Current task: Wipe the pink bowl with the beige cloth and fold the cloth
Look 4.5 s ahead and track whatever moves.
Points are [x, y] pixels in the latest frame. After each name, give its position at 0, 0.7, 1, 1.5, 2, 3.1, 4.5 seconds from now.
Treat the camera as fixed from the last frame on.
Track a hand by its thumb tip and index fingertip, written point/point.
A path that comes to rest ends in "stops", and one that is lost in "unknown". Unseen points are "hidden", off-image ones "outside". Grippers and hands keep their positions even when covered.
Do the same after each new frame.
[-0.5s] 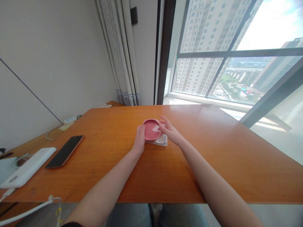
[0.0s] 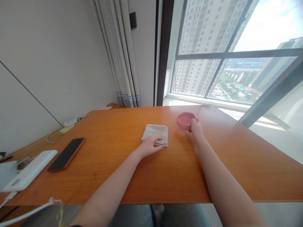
pink bowl: [178, 128] [205, 124] [205, 124] [206, 125] stops
beige cloth: [155, 134] [155, 134] [154, 134] [155, 134] [155, 135] [152, 129] [156, 131]
left hand: [163, 147]/[164, 140] [158, 143]/[159, 143] [157, 144]/[160, 143] [157, 143]/[159, 144] [147, 129]/[147, 130] [137, 132]/[137, 134] [141, 139]/[145, 140]

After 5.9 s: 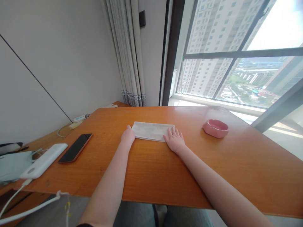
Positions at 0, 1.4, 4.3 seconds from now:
beige cloth: [153, 132] [157, 132] [238, 156]
left hand: [132, 131]/[131, 130] [165, 138]/[168, 137] [154, 130]/[154, 132]
right hand: [163, 136]/[168, 129] [167, 135]/[168, 134] [154, 127]/[150, 127]

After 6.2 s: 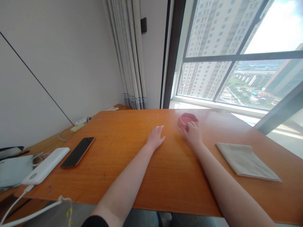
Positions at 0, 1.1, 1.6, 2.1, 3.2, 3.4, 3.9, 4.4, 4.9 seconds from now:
pink bowl: [187, 122] [114, 127] stops
beige cloth: [245, 161] [245, 161] [245, 161] [206, 151] [99, 152] stops
left hand: [164, 137]/[164, 128] [121, 134]/[118, 129] [118, 134]/[116, 128] [151, 141]/[153, 138] [105, 150]/[100, 144] [122, 139]/[120, 131] [166, 132]/[167, 129] [168, 136]/[169, 136] [168, 136]/[170, 137]
right hand: [182, 127]/[184, 129] [172, 132]/[171, 129] [197, 140]/[199, 136] [199, 151]/[197, 153] [171, 136]/[167, 137] [171, 136]/[167, 136] [170, 135]/[168, 128] [169, 132]/[166, 132] [169, 133]/[165, 135]

